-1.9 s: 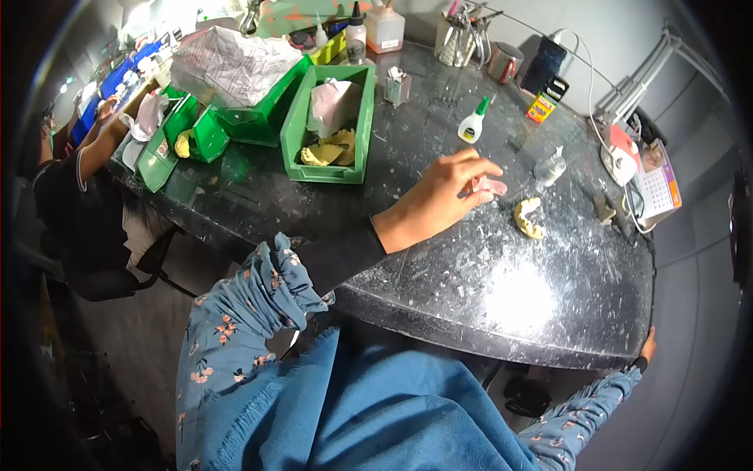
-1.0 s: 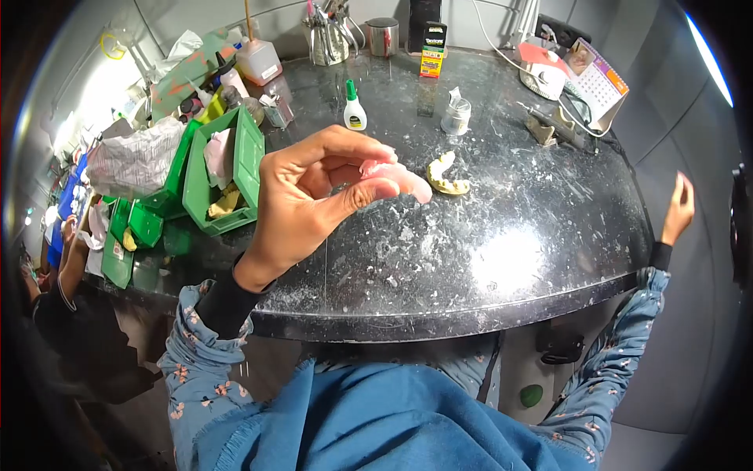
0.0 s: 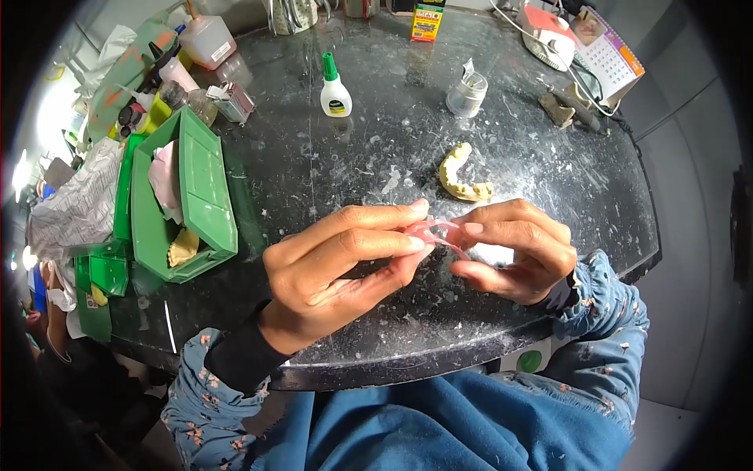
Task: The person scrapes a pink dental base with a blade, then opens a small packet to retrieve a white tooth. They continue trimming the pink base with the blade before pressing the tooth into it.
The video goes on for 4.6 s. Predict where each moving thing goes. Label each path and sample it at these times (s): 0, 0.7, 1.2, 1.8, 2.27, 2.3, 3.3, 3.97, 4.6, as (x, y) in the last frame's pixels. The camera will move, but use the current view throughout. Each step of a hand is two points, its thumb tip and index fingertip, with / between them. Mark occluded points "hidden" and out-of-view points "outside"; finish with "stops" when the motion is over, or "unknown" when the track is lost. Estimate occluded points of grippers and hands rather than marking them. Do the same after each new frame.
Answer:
pink partial denture base: (438, 234) (436, 240) (435, 246) (441, 241) (441, 240) (442, 240) (405, 237) (368, 265) (359, 263)
left hand: (416, 247)/(417, 233) (412, 251)/(408, 249) (426, 254)/(415, 247) (414, 257)/(426, 242) (423, 252)/(418, 240) (423, 252)/(416, 241) (416, 245)/(412, 212) (356, 283)/(368, 247) (349, 278)/(353, 259)
right hand: (453, 268)/(465, 226) (453, 273)/(462, 229) (452, 273)/(473, 235) (457, 258)/(472, 229) (460, 270)/(460, 233) (460, 271)/(461, 233) (454, 279)/(461, 253) outside outside

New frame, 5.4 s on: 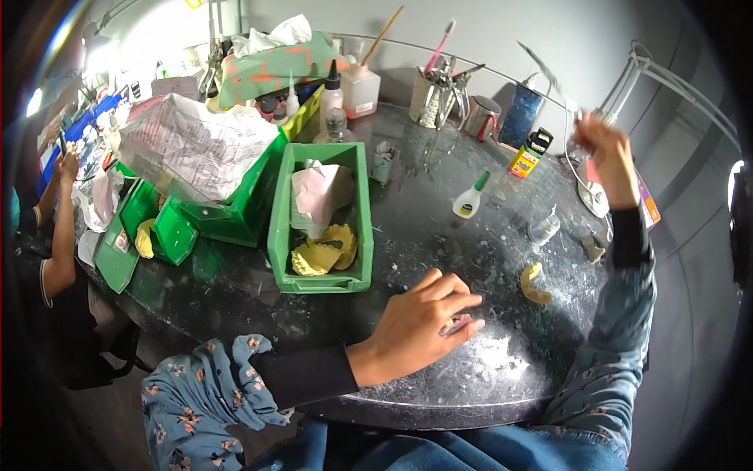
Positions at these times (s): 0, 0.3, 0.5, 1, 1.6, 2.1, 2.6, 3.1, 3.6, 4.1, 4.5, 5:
metal scalpel handle: (558, 89) (514, 266) (502, 283) (494, 305) (494, 333) (494, 328) (494, 328) (494, 320) (500, 322) (488, 323) (494, 292) (494, 306)
left hand: (479, 322)/(476, 305) (482, 295)/(487, 276) (455, 281)/(470, 268) (469, 286)/(467, 290) (480, 320)/(478, 321) (484, 317)/(472, 322) (486, 317)/(471, 326) (485, 308)/(483, 282) (469, 324)/(481, 296) (460, 326)/(469, 309) (459, 322)/(468, 307) (459, 320)/(463, 308)
right hand: (588, 125)/(576, 117) (558, 294)/(547, 285) (554, 309)/(544, 298) (529, 314)/(523, 305) (499, 342)/(502, 324) (510, 333)/(511, 317) (516, 333)/(513, 318) (519, 324)/(517, 314) (524, 325)/(524, 315) (514, 324)/(513, 326) (520, 314)/(512, 282) (529, 306)/(515, 288)

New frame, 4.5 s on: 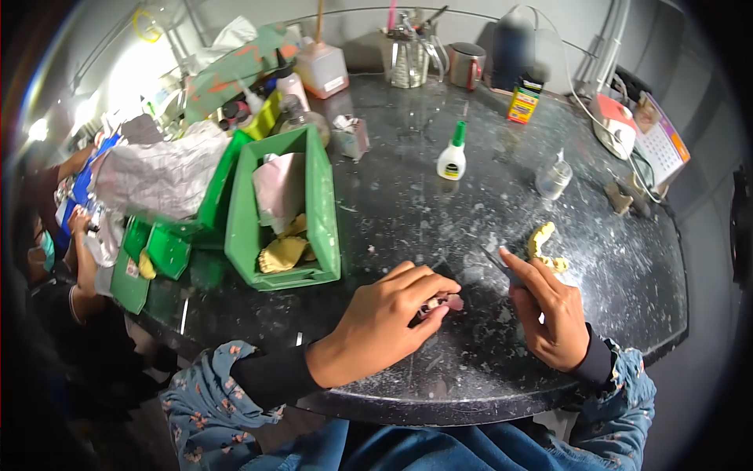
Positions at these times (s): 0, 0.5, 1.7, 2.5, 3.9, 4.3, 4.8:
metal scalpel handle: (499, 265) (500, 283) stops
small clear plastic jar: (553, 179) (553, 179) (553, 179) (553, 179) (553, 179) (552, 203) (549, 202)
clear packet with yellow label: (559, 158) (559, 158) (559, 158) (559, 158) (559, 158) (546, 171) (539, 165)
left hand: (444, 310)/(453, 292) (440, 309)/(442, 295) (453, 318)/(451, 307) (359, 212)/(358, 157) (512, 244)/(528, 231) (566, 180)/(558, 168) (553, 160)/(548, 162)
right hand: (524, 294)/(507, 256) (532, 285)/(508, 266) (358, 144)/(355, 112) (651, 172)/(641, 164) (583, 174)/(583, 169) (578, 193)/(577, 185) (576, 193)/(577, 185)

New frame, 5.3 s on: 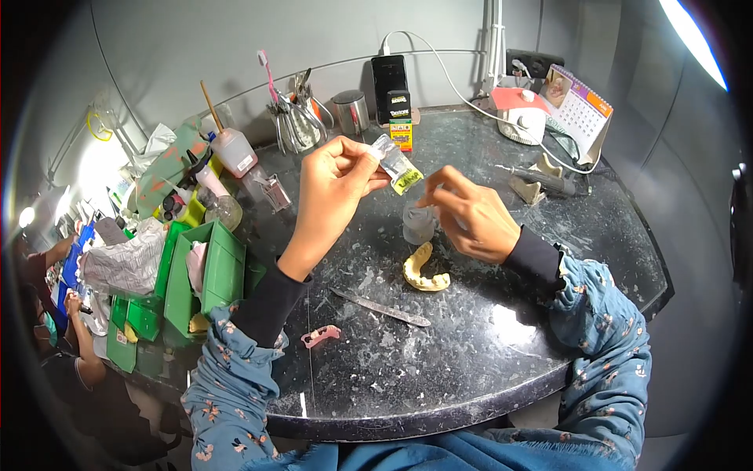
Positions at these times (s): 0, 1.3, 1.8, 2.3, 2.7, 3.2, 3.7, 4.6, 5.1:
small clear plastic jar: (419, 224) (414, 226) (409, 210) stops
clear packet with yellow label: (398, 166) hidden hidden hidden hidden hidden hidden hidden (370, 242)
blue and silver foil packet: hidden (422, 220) (435, 188) (439, 174) (429, 173) (428, 184) (433, 190) (429, 186) (322, 252)
left hand: (373, 150)/(374, 160) (428, 241)/(435, 201) (422, 218)/(418, 180) (416, 178)/(417, 167) (425, 188)/(429, 165) (426, 194)/(426, 183) (425, 191)/(426, 186) (425, 195)/(425, 189) (310, 234)/(310, 225)
right hand: (441, 217)/(430, 202) (439, 223)/(434, 209) (456, 181)/(456, 162) (464, 167)/(461, 159) (461, 171)/(460, 151) (458, 185)/(452, 174) (454, 180)/(442, 181) (454, 190)/(452, 180) (418, 254)/(417, 246)

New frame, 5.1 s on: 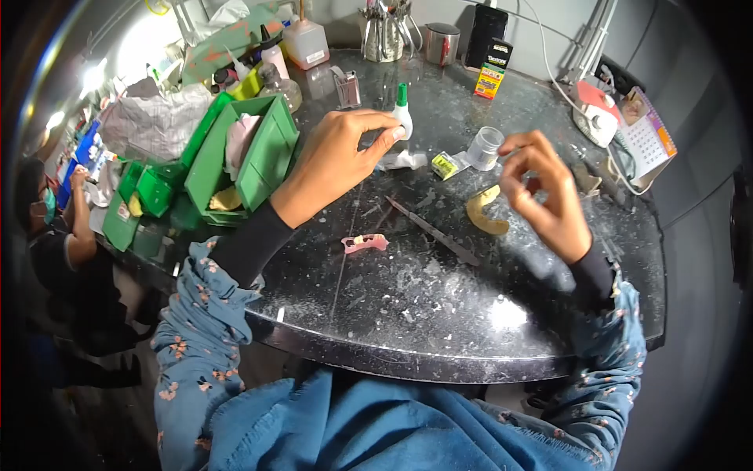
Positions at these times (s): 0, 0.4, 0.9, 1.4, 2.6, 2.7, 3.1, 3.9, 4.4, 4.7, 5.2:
metal scalpel handle: (438, 233) (426, 225) (411, 215) (458, 184) (490, 207) (489, 208) (429, 198) (453, 206) (453, 203) stops
small scalpel blade: hidden (433, 213) hidden hidden hidden hidden (416, 203) (444, 199) (443, 198) (442, 200) (436, 196)
left hand: (396, 131)/(396, 124) (417, 224)/(423, 215) (409, 169)/(409, 175) (398, 159)/(406, 167) (373, 130)/(396, 155) (399, 152)/(412, 177) (405, 204)/(393, 208) (436, 211)/(443, 204) (435, 204)/(433, 206) (434, 206)/(437, 210) (427, 200)/(438, 215)
right hand: (509, 186)/(510, 179) (448, 221)/(456, 205) (425, 241)/(446, 229) (459, 206)/(467, 205) (426, 227)/(429, 229) (431, 225)/(431, 228) (455, 195)/(431, 207) (460, 200)/(450, 246) (456, 208)/(436, 235) (453, 206)/(441, 235) (450, 206)/(450, 230)

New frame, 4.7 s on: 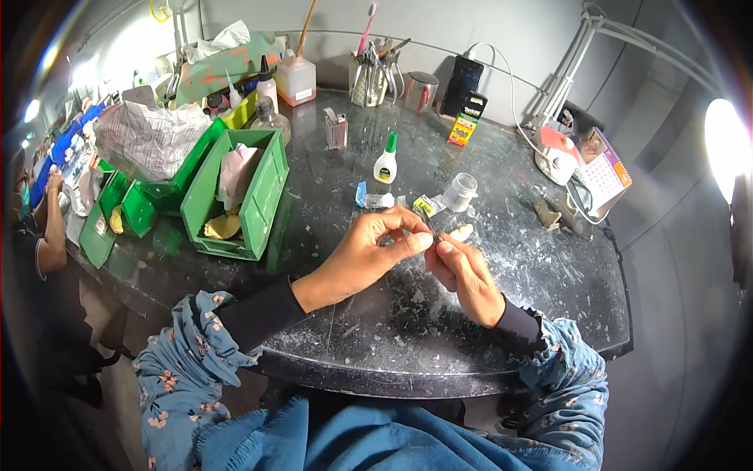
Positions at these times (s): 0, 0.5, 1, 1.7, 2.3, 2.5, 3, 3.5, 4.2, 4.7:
metal scalpel handle: (439, 239) (434, 238) (437, 239) (454, 240) (431, 247) (429, 247) (424, 246) (426, 242) (455, 243) (421, 238)
small scalpel blade: (434, 237) (429, 234) (427, 232) hidden hidden hidden (386, 248) (398, 244) (419, 237) (412, 225)
left hand: (429, 242)/(429, 245) (423, 237)/(429, 250) (419, 235)/(411, 233) (402, 216)/(390, 218) (371, 212)/(363, 204) (388, 255)/(390, 235) (384, 265)/(385, 238) (395, 259)/(385, 250) (408, 234)/(404, 235) (406, 218)/(406, 218)
right hand: (443, 242)/(430, 267) (441, 242)/(437, 263) (434, 243)/(438, 270) (431, 239)/(434, 244) (420, 261)/(417, 252) (420, 262)/(417, 252) (417, 263)/(416, 250) (417, 258)/(419, 238) (421, 249)/(421, 251) (430, 242)/(410, 257)

